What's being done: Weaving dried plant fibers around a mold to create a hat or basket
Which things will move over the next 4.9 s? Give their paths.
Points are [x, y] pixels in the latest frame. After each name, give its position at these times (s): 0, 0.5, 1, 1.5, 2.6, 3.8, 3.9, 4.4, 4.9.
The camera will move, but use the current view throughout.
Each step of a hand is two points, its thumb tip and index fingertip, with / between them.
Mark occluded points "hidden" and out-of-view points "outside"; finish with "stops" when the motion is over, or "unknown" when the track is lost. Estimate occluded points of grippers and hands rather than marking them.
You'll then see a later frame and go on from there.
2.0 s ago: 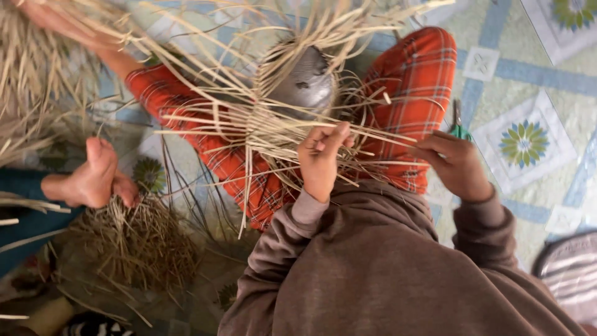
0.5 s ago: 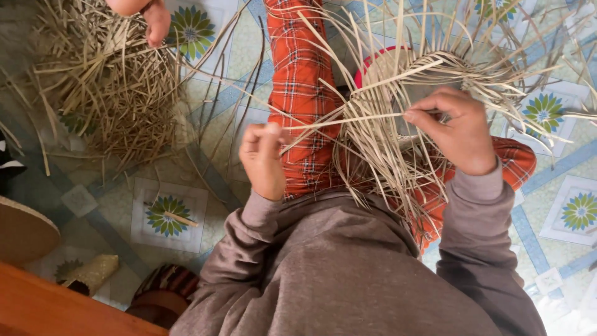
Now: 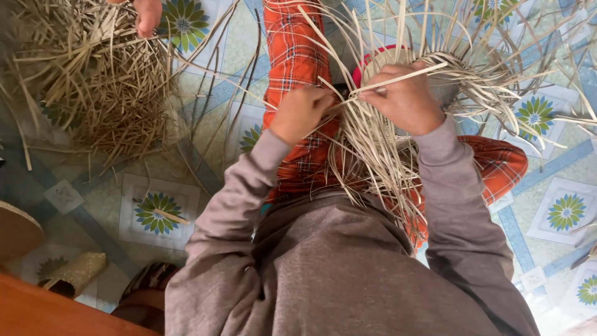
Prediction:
partly woven straw basket on a gray mold: [410, 101] [408, 92] [404, 94] [403, 91] [408, 94] [405, 89] stops
left hand: [328, 103]/[329, 99] [312, 118]/[315, 112] [283, 94]/[288, 87] [337, 101]/[335, 97] [337, 102]/[336, 100] [339, 100]/[339, 101] [339, 99]/[339, 100] [339, 98]/[341, 95] [343, 97]/[345, 94]

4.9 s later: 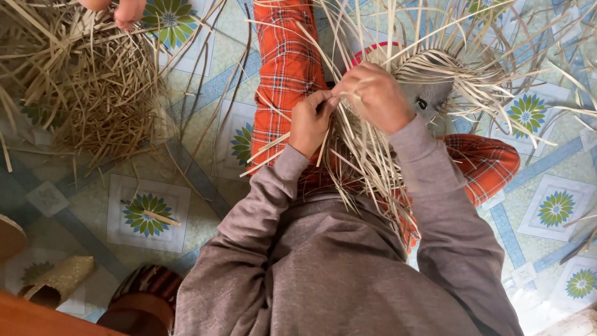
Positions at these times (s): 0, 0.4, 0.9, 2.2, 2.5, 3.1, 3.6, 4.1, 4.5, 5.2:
partly woven straw basket on a gray mold: [398, 95] [397, 94] [393, 94] [388, 99] [385, 101] [383, 106] [396, 96] [389, 100] [391, 100] [395, 105]
left hand: [336, 100]/[338, 97] [334, 97]/[338, 98] [334, 96]/[336, 96] [341, 95]/[335, 100] [342, 95]/[336, 99] [337, 98]/[327, 109] [345, 91]/[338, 91] [319, 118]/[318, 112] [322, 121]/[317, 115] [284, 146]/[282, 144]
right hand: [342, 90]/[342, 93] [353, 93]/[343, 99] [348, 93]/[344, 96] [352, 88]/[357, 81] [376, 76]/[383, 87] [589, 75]/[581, 72] [347, 97]/[351, 98] [335, 92]/[340, 86] [344, 105]/[353, 104] [327, 112]/[346, 112]

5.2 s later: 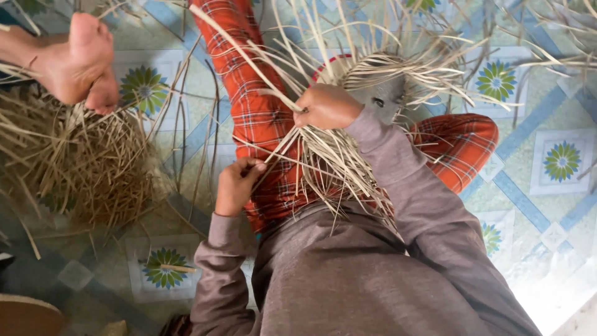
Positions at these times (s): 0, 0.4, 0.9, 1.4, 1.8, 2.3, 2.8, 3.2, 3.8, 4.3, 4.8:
partly woven straw basket on a gray mold: [359, 101] [357, 102] [352, 100] [356, 94] [358, 92] [362, 93] [352, 97] [368, 97] [353, 109] stops
left hand: [263, 167]/[262, 166] [242, 185]/[241, 183] [247, 135]/[247, 125] [291, 118]/[293, 118] [292, 118]/[292, 119] [289, 125]/[288, 122] [208, 182]/[207, 180] [171, 158]/[171, 155] [291, 139]/[297, 131] [300, 123]/[298, 123] [300, 115]/[299, 129]
right hand: [292, 126]/[311, 121] [293, 125]/[309, 121] [307, 92]/[304, 85] [302, 119]/[300, 117] [294, 112]/[294, 108] [378, 112]/[380, 111] [456, 209]/[471, 210] [481, 220]/[488, 217] [328, 110]/[325, 109] [312, 101]/[320, 103] [319, 140]/[315, 135]

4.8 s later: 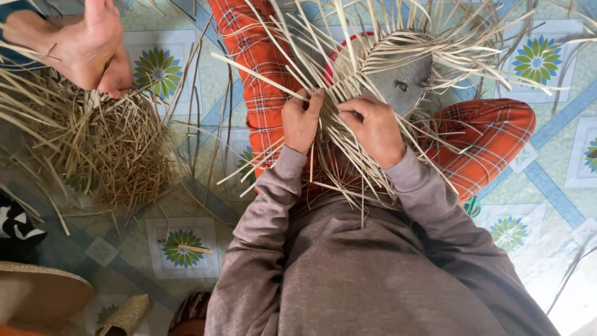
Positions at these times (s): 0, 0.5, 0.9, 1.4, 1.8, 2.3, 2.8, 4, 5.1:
left hand: [322, 89]/[321, 104] [321, 91]/[318, 100] [321, 90]/[316, 107] [337, 90]/[326, 89] [317, 78]/[317, 99] [351, 75]/[316, 96] [356, 71]/[328, 85] [328, 64]/[324, 63] [328, 91]/[305, 99]
right hand: [341, 114]/[338, 109] [400, 171]/[402, 167] [498, 269]/[513, 274] [319, 134]/[349, 76] [325, 128]/[351, 87] [333, 129]/[348, 91] [342, 86]/[346, 59] [295, 120]/[303, 124] [290, 120]/[290, 122]

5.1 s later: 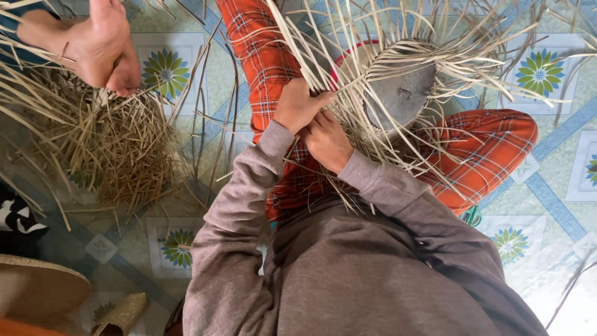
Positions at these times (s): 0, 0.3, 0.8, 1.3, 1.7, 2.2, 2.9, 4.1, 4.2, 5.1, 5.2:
left hand: [339, 95]/[315, 102] [332, 94]/[316, 100] [328, 97]/[327, 90] [328, 97]/[328, 96] [330, 96]/[332, 91] [332, 90]/[334, 91] [336, 90]/[336, 98] [333, 90]/[332, 93] [335, 89]/[331, 98] [338, 91]/[336, 92] [338, 90]/[334, 87]
right hand: [300, 122]/[299, 124] [331, 118]/[322, 116] [360, 99]/[350, 79] [339, 94]/[338, 88] [338, 94]/[333, 93] [338, 88]/[338, 87] [347, 97]/[343, 99] [349, 89]/[347, 92] [343, 80]/[347, 84] [349, 82]/[355, 80] [351, 78]/[347, 76]

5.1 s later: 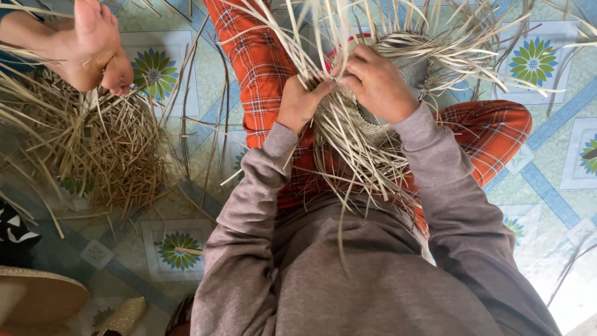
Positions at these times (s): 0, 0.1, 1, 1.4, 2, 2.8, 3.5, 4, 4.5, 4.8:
left hand: [331, 87]/[328, 88] [330, 86]/[326, 84] [334, 88]/[329, 97] [336, 89]/[329, 98] [334, 86]/[328, 96] [341, 78]/[329, 89] [340, 84]/[317, 95] [339, 86]/[333, 94] [340, 82]/[326, 96] [341, 81]/[330, 96]
right hand: [341, 78]/[347, 76] [343, 74]/[339, 72] [345, 77]/[351, 78] [332, 66]/[341, 66] [347, 94]/[350, 94] [347, 128]/[349, 118] [347, 152]/[341, 148] [380, 89]/[369, 83] [352, 66]/[349, 69] [346, 63]/[346, 63]

